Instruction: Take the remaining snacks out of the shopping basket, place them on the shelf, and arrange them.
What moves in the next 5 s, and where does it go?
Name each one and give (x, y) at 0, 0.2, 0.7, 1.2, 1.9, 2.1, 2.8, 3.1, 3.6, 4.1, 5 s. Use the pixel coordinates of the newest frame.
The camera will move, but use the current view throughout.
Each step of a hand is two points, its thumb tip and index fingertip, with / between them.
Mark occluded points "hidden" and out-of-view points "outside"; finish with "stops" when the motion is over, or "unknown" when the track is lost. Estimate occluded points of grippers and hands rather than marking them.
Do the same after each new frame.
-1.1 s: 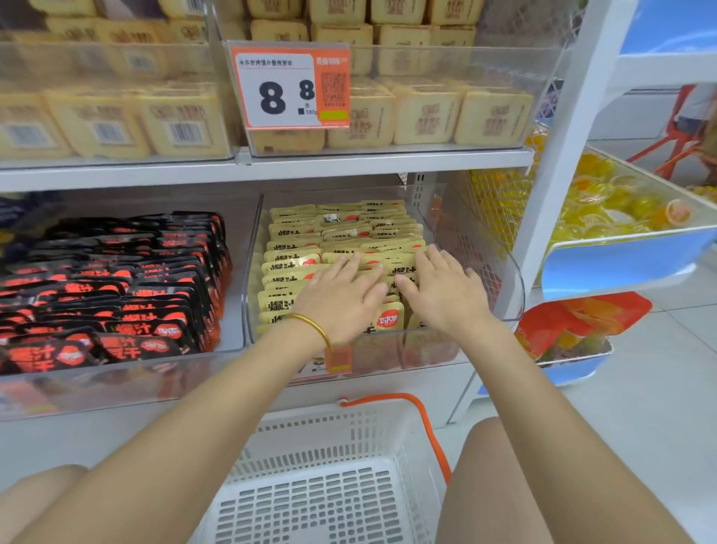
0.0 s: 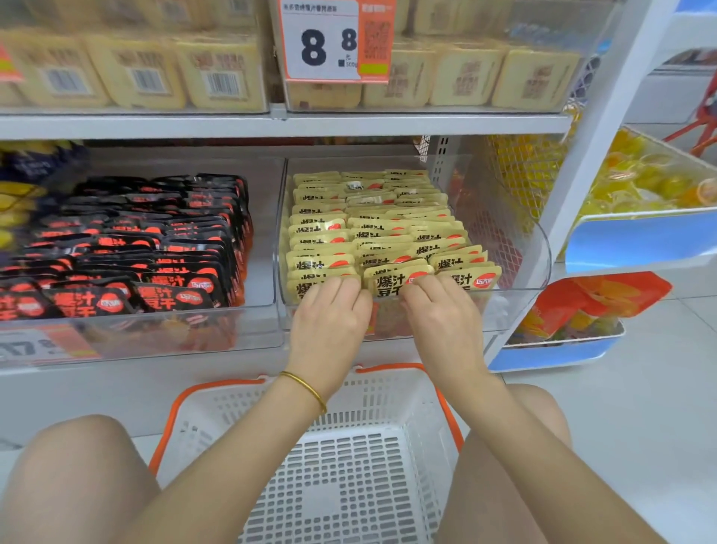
clear bin of pale yellow snack packets: (398, 247) (397, 247) (390, 220) stops
left hand: (354, 298)/(356, 302) (355, 296)/(356, 304) (351, 259)/(351, 268) (350, 272)/(352, 275) (383, 256)/(374, 220) (392, 262)/(383, 221) (246, 237)/(241, 195) (143, 249)/(147, 222) (141, 241)/(139, 216) (155, 210)/(152, 183) (171, 199)/(169, 175)
right hand: (419, 303)/(413, 303) (415, 308)/(412, 303) (404, 274)/(403, 267) (409, 276)/(405, 275) (449, 221)/(461, 225) (430, 225)/(444, 208) (295, 233)/(288, 203) (177, 244)/(217, 241) (168, 216)/(215, 220) (201, 193)/(224, 202) (199, 197)/(222, 188)

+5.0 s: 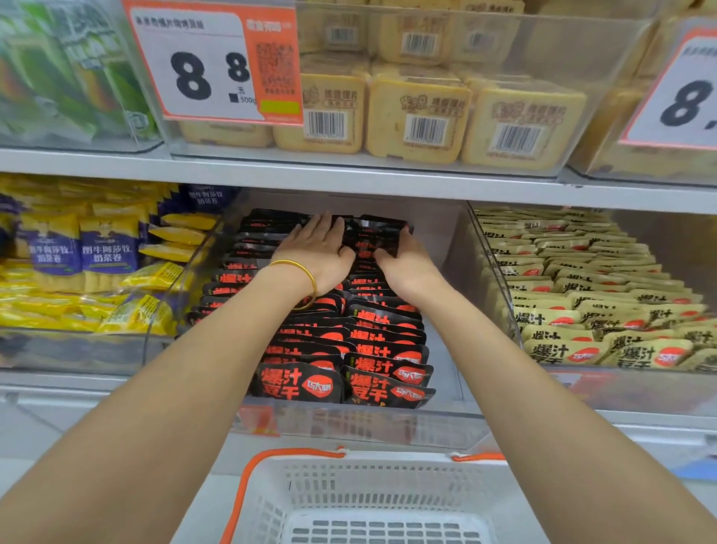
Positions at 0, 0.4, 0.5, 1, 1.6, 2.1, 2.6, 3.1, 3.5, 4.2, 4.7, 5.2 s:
clear bin of black and red snack packets: (342, 320) (342, 320) (342, 320) (342, 320) (342, 320) (342, 320) (342, 320) (342, 320) (342, 320) (327, 332) (334, 313) (337, 296)
left hand: (346, 245)/(339, 214) (335, 236)/(330, 210) (311, 236)/(309, 209) (266, 297)/(265, 263) (244, 297)/(249, 265) (191, 351)/(186, 343) (194, 306)/(214, 277) (264, 304)/(250, 267) (285, 285)/(287, 251) (249, 409)/(245, 395) (245, 370)/(254, 364) (256, 360)/(265, 356)
right hand: (374, 245)/(388, 233) (382, 248)/(400, 225) (382, 258)/(396, 237) (315, 313)/(335, 276) (264, 338)/(277, 304) (221, 367)/(232, 358) (238, 329)/(240, 329) (293, 311)/(314, 273) (298, 301)/(321, 267) (379, 458)/(376, 441) (379, 379)/(378, 379) (379, 381)/(379, 379)

